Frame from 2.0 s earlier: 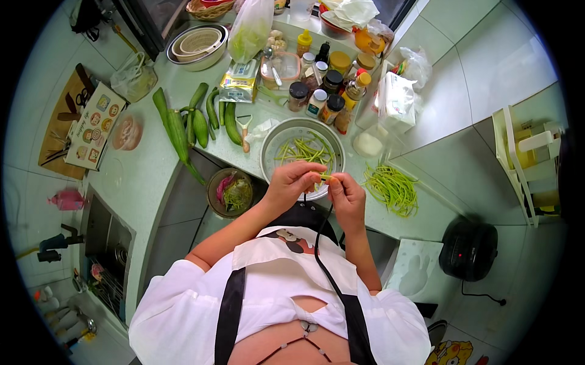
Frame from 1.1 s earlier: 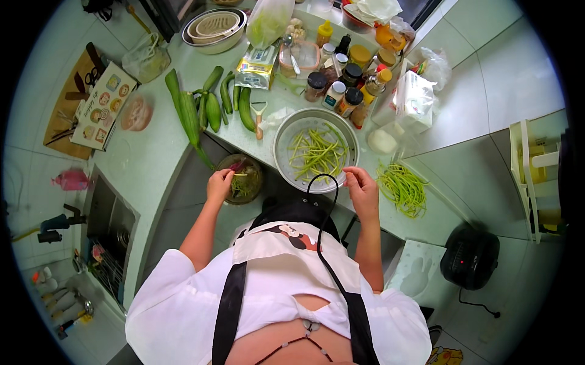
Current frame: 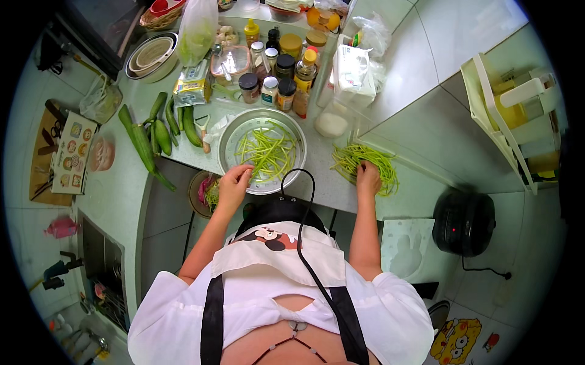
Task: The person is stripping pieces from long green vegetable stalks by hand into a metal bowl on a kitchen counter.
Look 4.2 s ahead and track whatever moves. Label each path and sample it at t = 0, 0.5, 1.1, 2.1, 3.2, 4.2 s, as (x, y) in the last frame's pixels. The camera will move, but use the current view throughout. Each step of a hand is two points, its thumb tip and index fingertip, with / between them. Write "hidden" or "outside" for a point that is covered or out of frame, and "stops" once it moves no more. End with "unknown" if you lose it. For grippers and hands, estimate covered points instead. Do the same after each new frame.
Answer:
green vegetable stalk: hidden (308, 145) (272, 163) (272, 167) (272, 163) (329, 145)
left hand: (249, 172)/(251, 168) (263, 156)/(265, 143) (251, 155)/(252, 144) (254, 160)/(265, 147) (250, 154)/(254, 152) (219, 182)/(217, 180)
right hand: (360, 167)/(363, 164) (323, 160)/(326, 154) (287, 178)/(291, 169) (284, 192)/(283, 183) (289, 180)/(291, 177) (329, 151)/(321, 149)

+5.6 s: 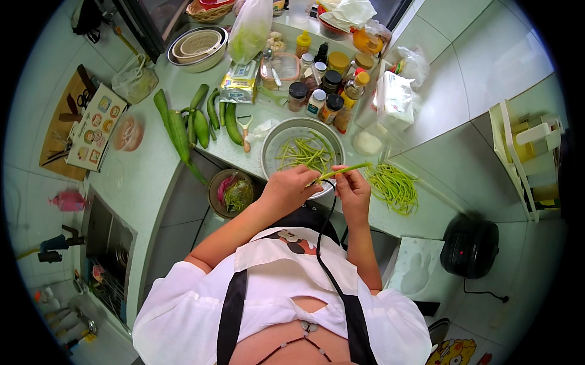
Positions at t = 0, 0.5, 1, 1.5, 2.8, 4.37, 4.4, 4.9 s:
green vegetable stalk: (342, 171) (345, 179) (318, 177) (320, 179) hidden hidden hidden hidden
long green vegetable stalk: hidden hidden hidden hidden hidden (341, 168) (341, 168) (330, 177)
left hand: (318, 186)/(316, 178) (314, 181)/(312, 177) (296, 159)/(301, 159) (306, 166)/(306, 164) (253, 173)/(253, 171) (321, 162)/(323, 157) (324, 162)/(326, 157) (324, 161)/(321, 163)
right hand: (337, 174)/(333, 168) (354, 176)/(354, 172) (327, 186)/(328, 184) (326, 184)/(326, 182) (368, 191)/(370, 187) (342, 170)/(345, 169) (340, 171)/(343, 170) (328, 175)/(332, 175)

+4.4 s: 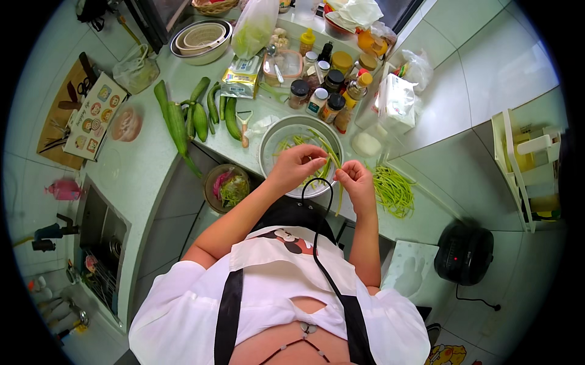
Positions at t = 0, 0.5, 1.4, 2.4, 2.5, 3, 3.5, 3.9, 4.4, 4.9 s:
long green vegetable stalk: (339, 168) (328, 177) (336, 161) (356, 173) (357, 177) (350, 191) (342, 199) (337, 202) (345, 191) (362, 175)
pale green stalk piece: hidden hidden (253, 154) (331, 152) (330, 153) (318, 161) (315, 163) (316, 169) (326, 170) (359, 156)
left hand: (322, 161)/(324, 156) (322, 160)/(319, 162) (217, 157)/(221, 155) (315, 185)/(321, 177) (305, 165)/(308, 152) (302, 153)/(304, 142) (316, 165)/(313, 151) (312, 164)/(316, 159) (314, 168)/(318, 160) (272, 182)/(271, 177)
right hand: (338, 171)/(340, 170) (326, 174)/(330, 174) (321, 158)/(320, 156) (339, 168)/(336, 165) (340, 172)/(338, 170) (331, 181)/(325, 180) (324, 184)/(327, 181) (323, 186)/(328, 182) (332, 180)/(335, 178) (359, 162)/(352, 164)

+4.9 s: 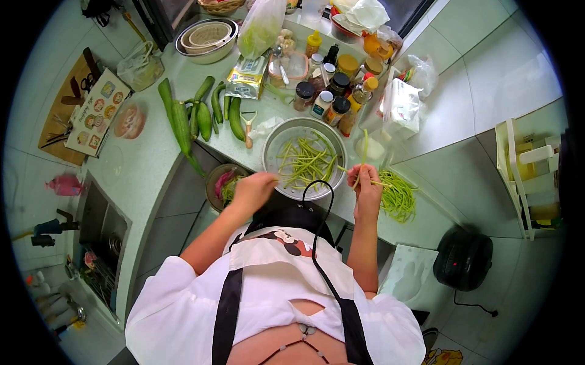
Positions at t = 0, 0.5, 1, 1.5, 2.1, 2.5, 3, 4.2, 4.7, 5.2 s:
long green vegetable stalk: (366, 179) (364, 180) (363, 185) (375, 186) (367, 187) (356, 194) (348, 202) (340, 188) (344, 173) (337, 173)
pale green stalk piece: (363, 160) (360, 160) (354, 165) (343, 171) (335, 174) (323, 168) (318, 170) hidden hidden hidden
left hand: (276, 184)/(274, 179) (222, 193)/(218, 192) (294, 175)/(293, 169) (315, 180)/(315, 176) (308, 175)/(309, 169) (304, 164)/(308, 156) (315, 170)/(313, 156) (309, 193)/(307, 191) (247, 188)/(240, 187) (221, 187)/(214, 185)
right hand: (363, 166)/(356, 168) (359, 166)/(351, 161) (349, 170)/(343, 162) (361, 169)/(355, 160) (349, 174)/(349, 171) (335, 182)/(336, 180) (329, 185)/(330, 182) (330, 177)/(331, 178) (333, 164)/(336, 159) (330, 173)/(334, 162)

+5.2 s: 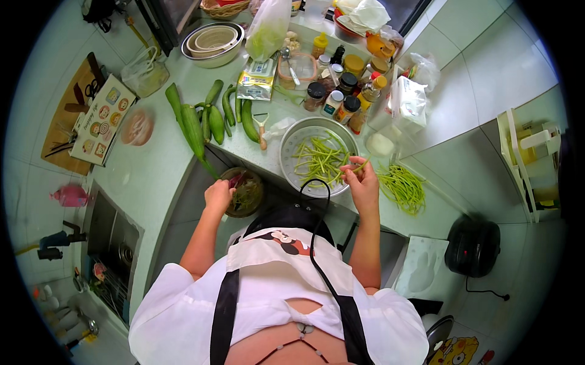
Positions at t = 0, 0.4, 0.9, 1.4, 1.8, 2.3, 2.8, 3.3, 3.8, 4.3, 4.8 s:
long green vegetable stalk: (354, 169) (360, 162) (346, 175) (346, 167) (341, 164) (346, 168) (362, 169) (378, 153) (376, 160) (348, 159) hidden
left hand: (235, 190)/(228, 189) (273, 161)/(272, 157) (330, 163)/(340, 154) (332, 155)/(334, 143) (339, 162)/(339, 137) (337, 163)/(340, 152) (339, 176)/(344, 166) (245, 184)/(244, 182) (250, 181)/(248, 177) (277, 167)/(276, 165) (288, 166)/(287, 163)
right hand: (347, 169)/(350, 158) (354, 172)/(348, 166) (350, 181)/(347, 179) (360, 180)/(358, 179) (354, 177)/(352, 175) (356, 176)/(357, 174) (365, 169)/(364, 170) (371, 161)/(367, 160) (372, 165)/(369, 158) (346, 163)/(347, 162) (377, 188)/(378, 186)

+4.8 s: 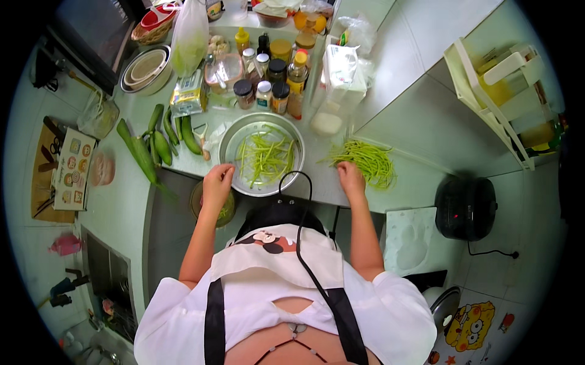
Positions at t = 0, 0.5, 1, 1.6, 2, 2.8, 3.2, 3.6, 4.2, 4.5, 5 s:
thin green vegetable stalk: hidden (334, 156) (272, 163) (254, 161) (262, 162) (268, 165) (267, 161) (285, 157) (312, 140) (305, 144) (281, 161)
left hand: (231, 170)/(231, 167) (240, 182)/(240, 178) (255, 173)/(255, 164) (228, 164)/(224, 152) (237, 163)/(235, 152) (255, 163)/(257, 155) (260, 162)/(257, 147) (263, 179)/(265, 168) (200, 197)/(195, 191) (195, 196)/(189, 191) (255, 173)/(252, 164)
right hand: (338, 170)/(339, 167) (330, 156)/(330, 154) (289, 164)/(289, 160) (283, 172)/(284, 167) (287, 174)/(288, 168) (282, 175)/(283, 170) (279, 174)/(282, 170) (290, 155)/(291, 151) (305, 146)/(301, 144) (298, 149)/(295, 143) (271, 169)/(267, 161)

